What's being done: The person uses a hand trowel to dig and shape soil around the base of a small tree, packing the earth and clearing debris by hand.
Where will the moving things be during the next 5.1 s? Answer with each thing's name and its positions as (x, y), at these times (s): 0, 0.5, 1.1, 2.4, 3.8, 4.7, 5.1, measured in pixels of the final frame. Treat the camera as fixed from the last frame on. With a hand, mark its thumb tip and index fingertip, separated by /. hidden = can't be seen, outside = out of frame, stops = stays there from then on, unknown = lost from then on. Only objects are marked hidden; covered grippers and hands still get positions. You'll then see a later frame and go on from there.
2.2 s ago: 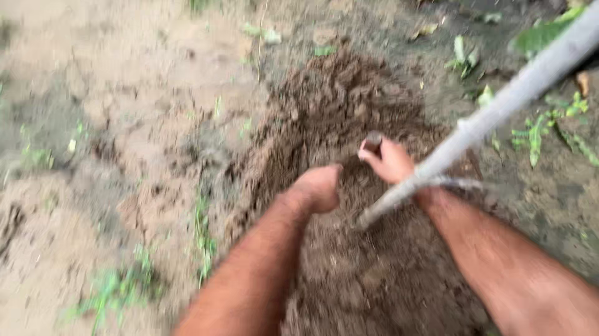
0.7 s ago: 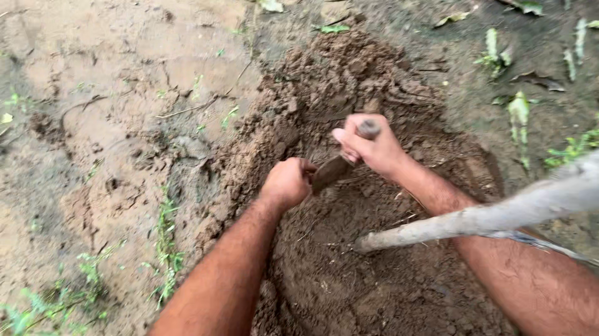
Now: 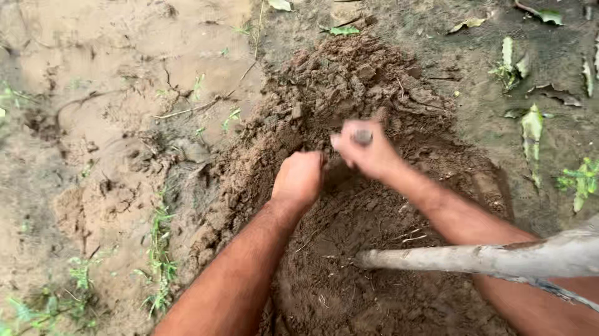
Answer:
hand trowel with wooden handle: (344, 162) (336, 154) (323, 161) (497, 232) outside outside outside
left hand: (313, 171)/(315, 169) (314, 169)/(319, 158) (301, 175)/(302, 170) (349, 207)/(351, 197) (341, 233)/(344, 224) (333, 209)/(340, 199) (323, 253)/(333, 239)
right hand: (330, 138)/(344, 152) (325, 131)/(337, 142) (307, 155)/(325, 157) (481, 232)/(478, 217) outside outside (389, 328)/outside

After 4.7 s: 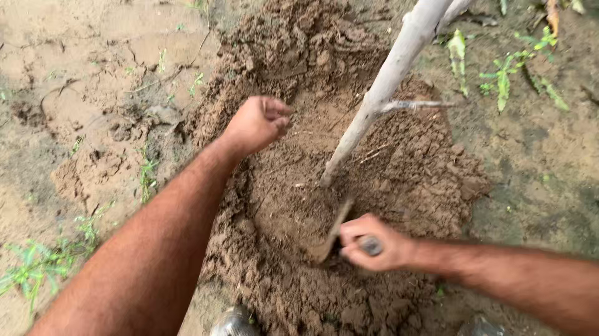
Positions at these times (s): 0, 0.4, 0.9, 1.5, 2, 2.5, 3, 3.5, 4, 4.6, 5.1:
hand trowel with wooden handle: (343, 238) (345, 219) (317, 230) (354, 219) (370, 217) (389, 201) (416, 165) (428, 121) (448, 82) (352, 106) (363, 84)
left hand: (286, 120)/(292, 114) (284, 161)/(292, 152) (315, 238)/(312, 244) (339, 227)/(329, 222) (369, 232)/(354, 229) (388, 215)/(365, 211) (419, 177)/(388, 173) (428, 136)/(410, 138) (431, 123)/(429, 100) (361, 139)/(347, 130) (369, 134)/(353, 100)
right hand: (351, 248)/(365, 247) (339, 204)/(355, 216) (310, 223)/(322, 229) (354, 235)/(356, 234) (392, 229)/(373, 220) (413, 207)/(392, 194) (445, 170)/(426, 158) (453, 121)/(434, 111) (460, 75)/(452, 69) (350, 96)/(356, 90) (362, 79)/(361, 70)

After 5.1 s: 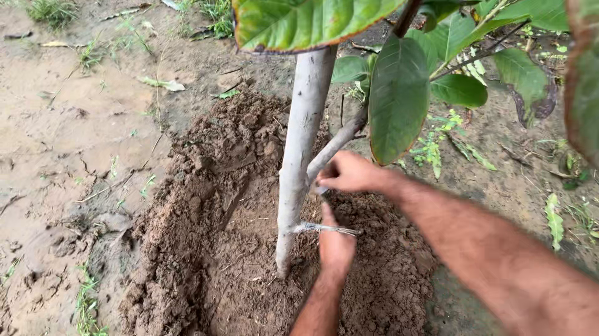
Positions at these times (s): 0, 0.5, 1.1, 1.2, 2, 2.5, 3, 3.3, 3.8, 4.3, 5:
hand trowel with wooden handle: (323, 189) (345, 199) (345, 203) (344, 203) (347, 203) (348, 202) (350, 202) (346, 201) (348, 205) (349, 204) (356, 207)
left hand: (338, 234)/(317, 202) (370, 240)/(343, 212) (375, 242)/(345, 219) (376, 242)/(344, 219) (379, 244)/(344, 220) (381, 241)/(347, 217) (381, 237)/(349, 213) (379, 230)/(347, 206) (376, 234)/(345, 202) (376, 231)/(342, 207) (366, 220)/(336, 204)
right hand: (321, 185)/(319, 176) (349, 199)/(348, 190) (348, 206)/(345, 197) (347, 207)/(345, 197) (342, 206)/(347, 203) (349, 207)/(345, 196) (349, 208)/(349, 201) (348, 208)/(346, 200) (349, 211)/(345, 201) (353, 210)/(347, 199) (362, 205)/(359, 203)

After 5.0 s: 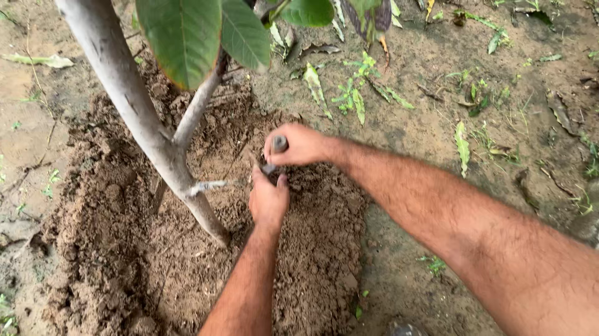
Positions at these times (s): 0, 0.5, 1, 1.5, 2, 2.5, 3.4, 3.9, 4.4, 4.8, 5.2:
hand trowel with wooden handle: (270, 165) (273, 170) (320, 144) (361, 122) hidden hidden (371, 133) (316, 119) (339, 142) (330, 153) (321, 164)
left hand: (283, 177)/(251, 166) (287, 188)/(256, 168) (330, 170)/(302, 144) (371, 150)/(338, 127) (316, 176)/(300, 170) (318, 184)/(298, 173) (379, 160)/(362, 135) (307, 157)/(294, 135) (323, 187)/(322, 156) (363, 204)/(360, 174) (291, 187)/(286, 169)
right hand: (273, 162)/(270, 160) (278, 170)/(275, 165) (331, 144)/(327, 141) (375, 115)/(367, 112) (309, 135)/(308, 130) (317, 139)/(314, 135) (400, 137)/(384, 127) (337, 126)/(339, 118) (367, 147)/(367, 145) (403, 180)/(402, 173) (352, 169)/(348, 164)

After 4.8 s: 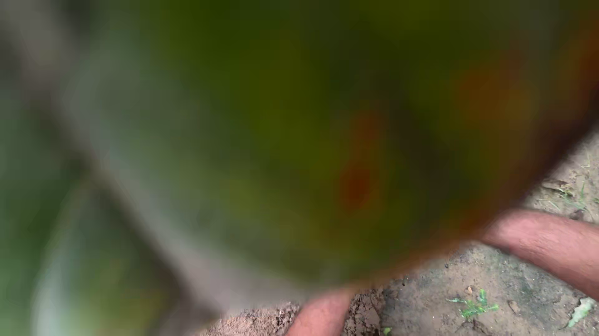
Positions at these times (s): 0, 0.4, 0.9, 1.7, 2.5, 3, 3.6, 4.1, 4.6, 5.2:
hand trowel with wooden handle: (334, 179) (323, 190) (279, 222) (334, 219) (310, 182) (316, 218) (341, 221) (376, 154) (381, 201) (290, 179)
left hand: (363, 236)/(363, 203) (290, 211)/(287, 191) (279, 239)/(279, 233) (324, 241)/(320, 238) (282, 197)/(288, 184) (300, 206)/(302, 191) (316, 252)/(298, 233) (322, 217)/(306, 202) (323, 246)/(315, 216) (290, 208)/(268, 186)
right hand: (407, 217)/(406, 207) (355, 198)/(351, 192) (294, 230)/(285, 221) (348, 231)/(334, 222) (320, 188)/(314, 179) (339, 219)/(331, 209) (355, 220)/(359, 209) (398, 154)/(420, 158) (401, 206)/(415, 210) (321, 183)/(326, 171)

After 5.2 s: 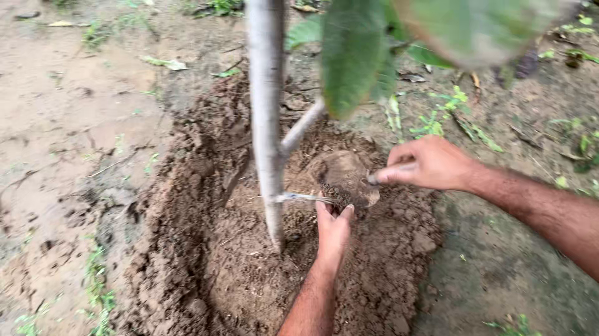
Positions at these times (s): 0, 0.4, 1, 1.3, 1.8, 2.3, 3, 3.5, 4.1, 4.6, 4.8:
hand trowel with wooden handle: (356, 177) (350, 169) (306, 124) (266, 94) (196, 75) (194, 94) (222, 82) (288, 78) (343, 89) (197, 95) (200, 89)
left hand: (351, 206)/(330, 185) (332, 203)/(307, 193) (308, 275)/(310, 265) (260, 247)/(260, 216) (246, 159)/(237, 144) (243, 168)/(232, 155) (229, 212)/(223, 197) (238, 213)/(233, 198) (249, 223)/(244, 208) stops
right hand: (387, 181)/(391, 172) (362, 161)/(357, 159) (314, 133)/(313, 123) (272, 102)/(270, 92) (209, 85)/(204, 78) (209, 98)/(204, 94) (235, 78)/(232, 75) (297, 69)/(297, 68) (349, 75)/(351, 75) (207, 97)/(202, 91) (209, 87)/(207, 81)

